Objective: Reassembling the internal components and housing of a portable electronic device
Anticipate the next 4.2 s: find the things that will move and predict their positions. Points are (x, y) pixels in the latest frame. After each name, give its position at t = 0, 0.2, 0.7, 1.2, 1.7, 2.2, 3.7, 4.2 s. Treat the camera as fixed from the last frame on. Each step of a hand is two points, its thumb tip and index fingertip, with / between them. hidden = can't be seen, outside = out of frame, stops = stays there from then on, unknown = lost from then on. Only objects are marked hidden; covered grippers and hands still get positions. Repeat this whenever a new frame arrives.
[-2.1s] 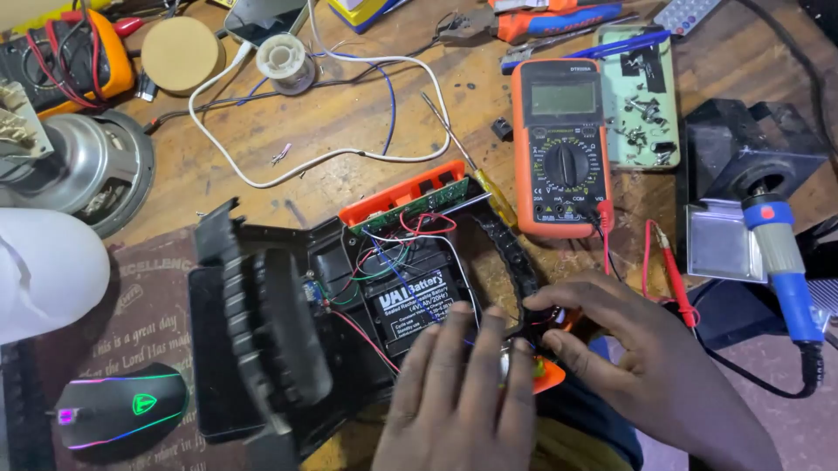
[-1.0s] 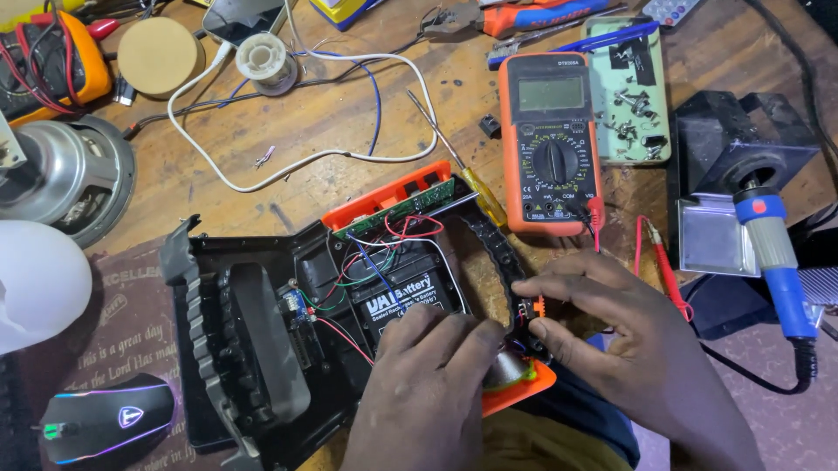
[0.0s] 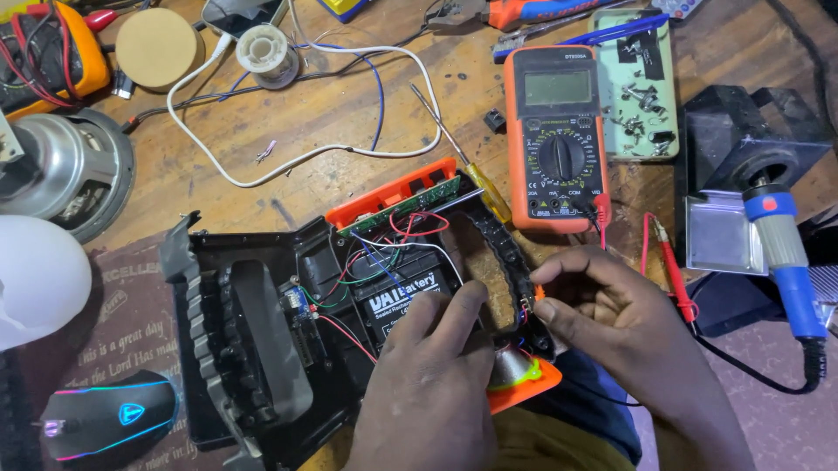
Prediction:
left hand: (496, 385)/(485, 357) (496, 377)/(488, 358) (468, 364)/(486, 326) (470, 358)/(483, 338) (472, 365)/(463, 378) (479, 348)/(481, 339) (498, 383)/(525, 324) (500, 377)/(531, 311)
right hand: (542, 307)/(539, 282) (534, 308)/(538, 284) (559, 317)/(547, 293) (567, 371)/(498, 347) (557, 363)/(505, 338) (579, 377)/(508, 332) (545, 318)/(525, 288) (546, 312)/(523, 280)

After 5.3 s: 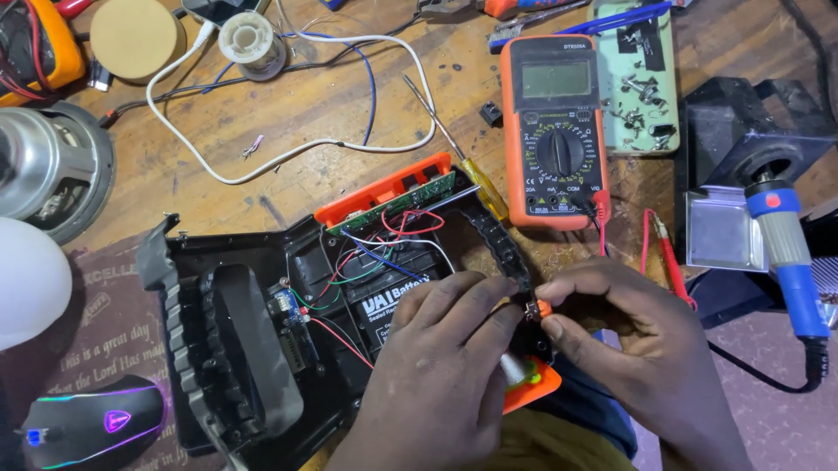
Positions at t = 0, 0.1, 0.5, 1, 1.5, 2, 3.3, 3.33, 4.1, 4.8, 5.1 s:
small orange slide switch: (542, 309) (543, 307) (538, 297) (553, 314) (536, 288) (538, 290) (534, 302) (534, 303) (537, 301) stops
left hand: (495, 373)/(521, 315) (497, 369)/(519, 316) (495, 365)/(520, 330) (497, 362)/(526, 331) (500, 366)/(534, 314) (506, 362)/(535, 313) (521, 347)/(532, 310) (519, 347)/(531, 310) (517, 369)/(531, 313) (502, 376)/(534, 311) (509, 372)/(537, 310)
right hand: (550, 317)/(546, 300) (548, 323)/(541, 284) (553, 311)/(551, 313) (568, 343)/(570, 330) (536, 312)/(548, 312) (550, 315)/(547, 307) (541, 314)/(541, 296) (542, 314)/(541, 296) (544, 312)/(537, 288) (561, 314)/(543, 283) (551, 314)/(539, 282)

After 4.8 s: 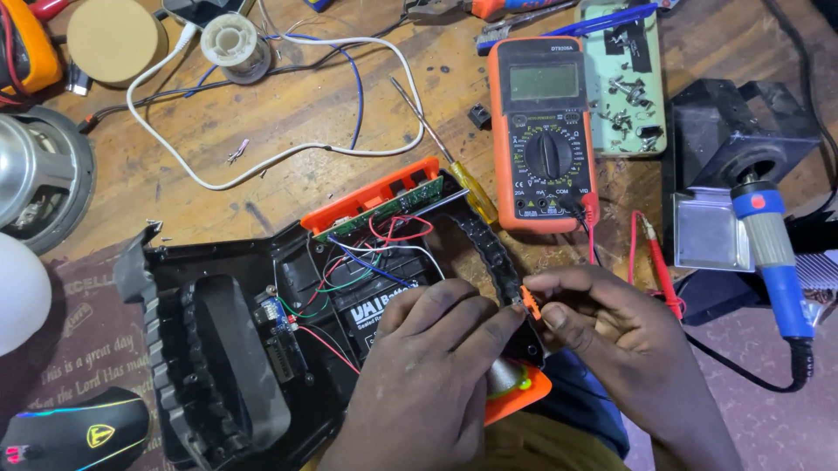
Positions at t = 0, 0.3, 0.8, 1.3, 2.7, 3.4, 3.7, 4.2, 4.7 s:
left hand: (488, 380)/(520, 313) (496, 375)/(523, 312) (502, 364)/(521, 316) (497, 353)/(522, 315) (508, 374)/(526, 310) (494, 365)/(528, 306) (497, 363)/(525, 313) (501, 366)/(525, 311) (494, 376)/(519, 305)

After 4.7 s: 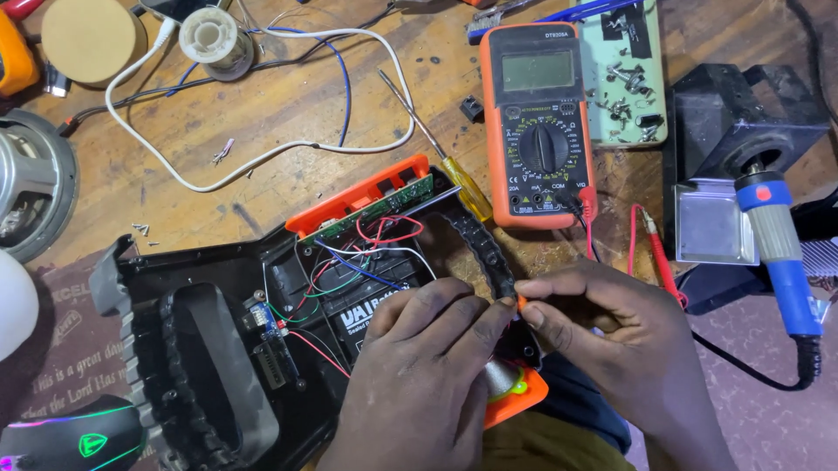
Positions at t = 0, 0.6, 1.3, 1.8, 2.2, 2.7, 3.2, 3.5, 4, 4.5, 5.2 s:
left hand: (486, 383)/(511, 309) (488, 384)/(509, 320) (487, 374)/(513, 320) (493, 382)/(513, 320) (481, 388)/(511, 317) (489, 370)/(514, 316) (490, 365)/(516, 316) (489, 368)/(516, 320) (490, 371)/(511, 319) (488, 369)/(514, 309) (480, 399)/(516, 318)
right hand: (529, 310)/(524, 295) (543, 308)/(525, 281) (533, 317)/(521, 286) (535, 321)/(524, 286) (532, 316)/(520, 286) (550, 322)/(535, 286) (535, 320)/(522, 292) (533, 317)/(515, 285) (532, 318)/(517, 279) (532, 318)/(525, 294) (536, 316)/(524, 296)

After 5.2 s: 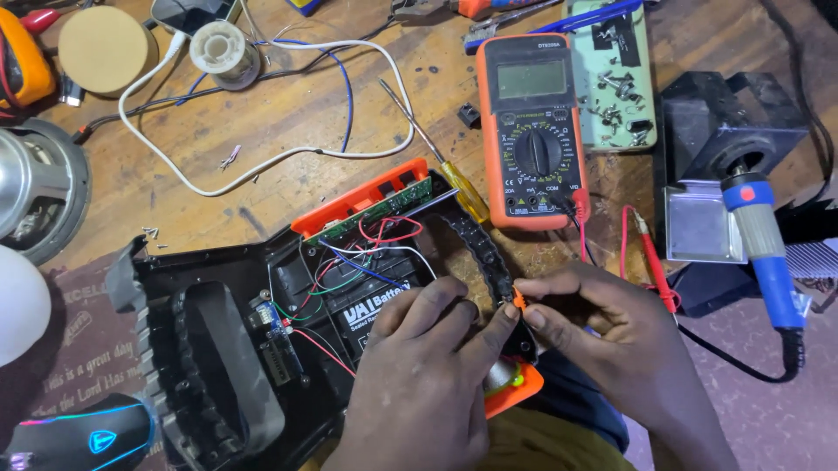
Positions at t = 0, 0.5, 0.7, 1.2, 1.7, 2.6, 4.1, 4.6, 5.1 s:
left hand: (478, 391)/(512, 313) (480, 392)/(511, 318) (478, 391)/(513, 319) (476, 381)/(511, 323) (482, 377)/(511, 321) (486, 377)/(511, 321) (489, 377)/(506, 318) (485, 369)/(510, 318) (485, 364)/(509, 317)
right hand: (531, 312)/(520, 293) (529, 320)/(516, 290) (530, 322)/(518, 293) (523, 316)/(516, 284) (534, 326)/(521, 276) (527, 317)/(512, 289) (528, 323)/(510, 282) (528, 320)/(514, 288) (538, 321)/(513, 280)

